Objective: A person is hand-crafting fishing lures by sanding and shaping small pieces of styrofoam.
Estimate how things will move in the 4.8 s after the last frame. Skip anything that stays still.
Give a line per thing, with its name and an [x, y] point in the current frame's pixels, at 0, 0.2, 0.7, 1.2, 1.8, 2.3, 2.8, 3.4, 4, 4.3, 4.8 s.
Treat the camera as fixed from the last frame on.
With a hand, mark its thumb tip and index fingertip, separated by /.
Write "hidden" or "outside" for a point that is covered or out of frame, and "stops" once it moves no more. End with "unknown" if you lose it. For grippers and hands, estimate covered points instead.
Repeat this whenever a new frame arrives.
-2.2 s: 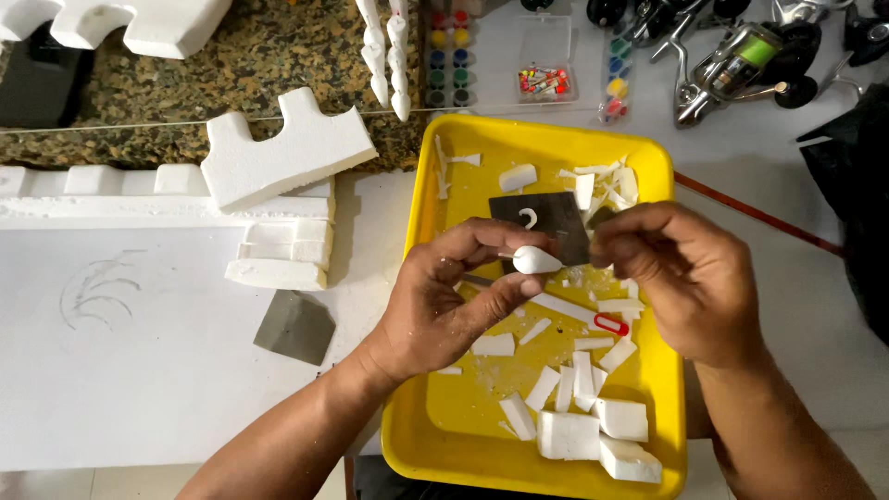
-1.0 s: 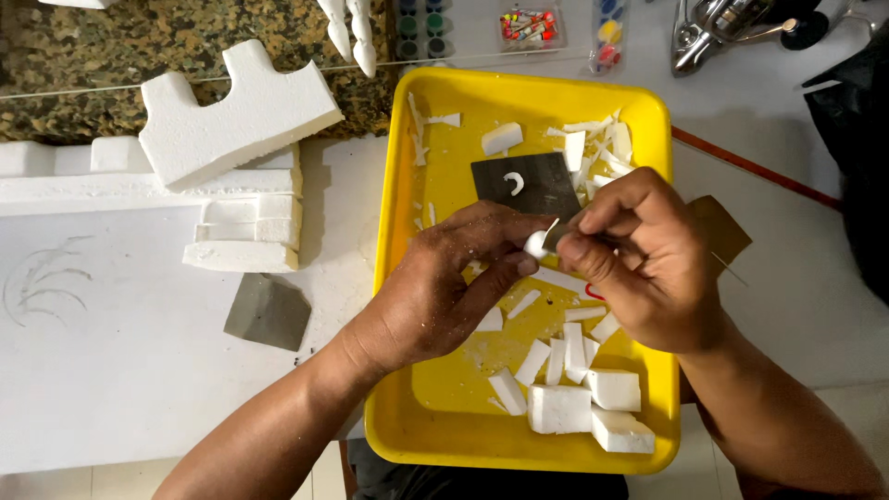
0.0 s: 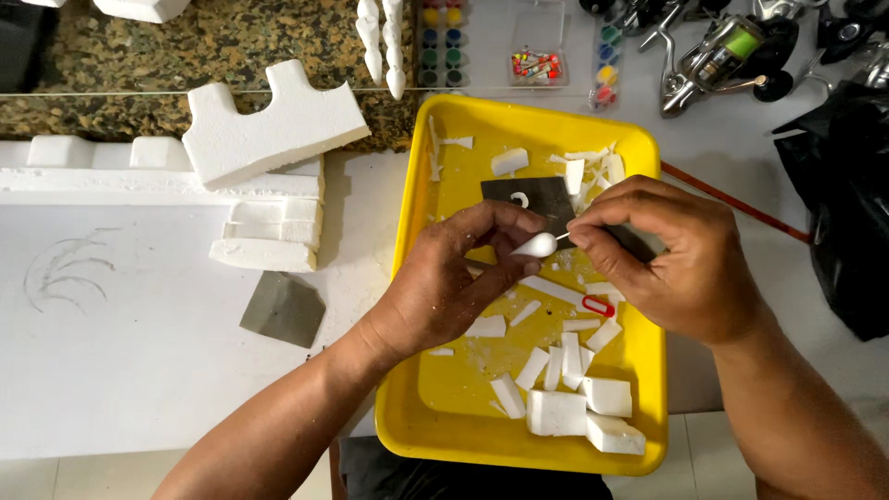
white teardrop foam float on a thin stick: [538, 246] [535, 248] [515, 219] [375, 52] [372, 70] [373, 79] [373, 76] hidden hidden hidden hidden
small gray sandpaper strip: [628, 243] [619, 250] [593, 213] hidden hidden hidden hidden hidden hidden hidden hidden
left hand: [533, 259]/[538, 232] [535, 262]/[536, 231] [513, 243]/[508, 194] [361, 145]/[351, 113] [368, 139]/[360, 96] [379, 104]/[352, 74] [377, 85]/[364, 66] [377, 107]/[359, 87] [378, 93]/[369, 86] stops
right hand: [571, 230]/[578, 227] [561, 239]/[565, 232] [543, 205]/[544, 199] [376, 23]/[391, 21] [373, 46]/[397, 48] [367, 61]/[384, 58] [373, 61]/[386, 63] [378, 73]/[385, 77] [370, 61]/[384, 72] [376, 64]/[386, 74] [376, 69]/[385, 75]

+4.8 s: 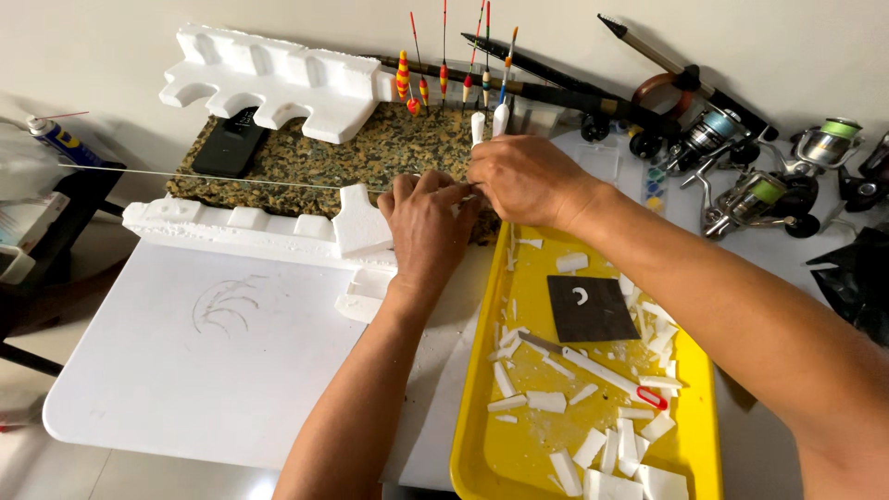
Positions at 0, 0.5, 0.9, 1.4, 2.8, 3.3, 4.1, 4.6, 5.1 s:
white teardrop foam float on a thin stick: hidden hidden hidden hidden [542, 195] [600, 291] [553, 262] [506, 186] [507, 186]
small gray sandpaper strip: hidden hidden hidden [516, 180] [598, 175] [668, 273] [657, 277] [591, 201] [545, 174]
left hand: [478, 199]/[472, 193] [476, 206]/[464, 196] [474, 206]/[462, 187] [480, 210]/[471, 185] [503, 227]/[504, 172] [576, 323]/[597, 276] [556, 294]/[560, 230] [498, 211]/[503, 153] [483, 209]/[495, 146]
right hand: [480, 184]/[484, 189] [511, 177]/[491, 184] [527, 146]/[506, 152] [501, 185]/[509, 182] [560, 179]/[562, 177] [624, 277]/[630, 281] [649, 286]/[646, 246] [572, 203]/[570, 204] [527, 174]/[524, 168]

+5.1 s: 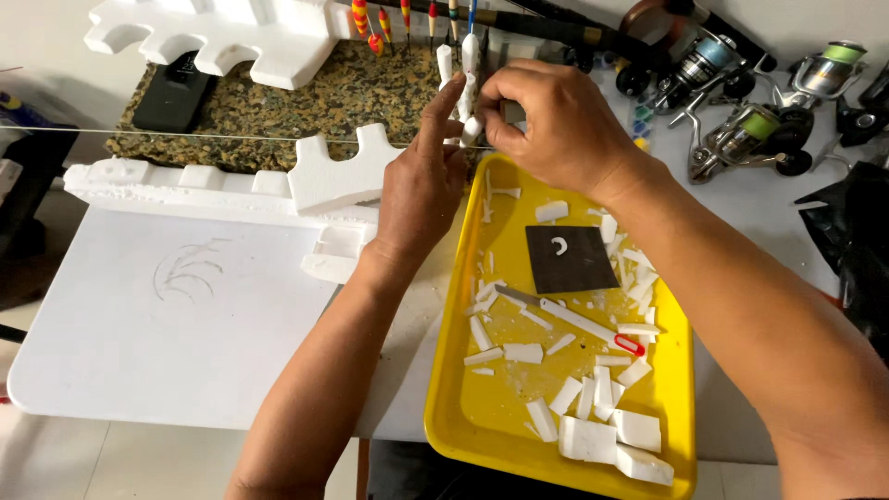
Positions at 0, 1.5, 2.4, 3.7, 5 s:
small gray sandpaper strip: [511, 112] hidden [539, 78] [631, 296] [648, 300]
dark square sandpaper sheet: [569, 258] [569, 258] [569, 258] [576, 253] [601, 241]
left hand: [448, 157]/[454, 82] [402, 166]/[414, 123] [413, 151]/[423, 131] [564, 286]/[559, 272] [574, 251]/[565, 254]
right hand: [491, 114]/[487, 106] [471, 119]/[475, 120] [525, 91]/[515, 76] [624, 295]/[618, 285] [661, 227]/[653, 223]

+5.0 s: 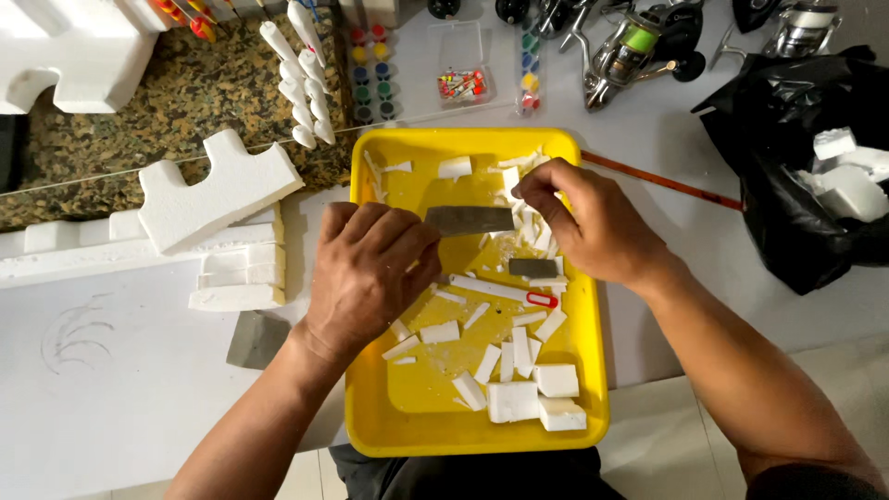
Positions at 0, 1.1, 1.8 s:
dark square sandpaper sheet: [469, 219] [472, 227] [594, 228]
left hand: [441, 238]/[433, 243] [421, 242]/[425, 247] [571, 274]/[555, 277]
right hand: [533, 188]/[525, 185] [493, 273]/[498, 249] [630, 216]/[624, 193]

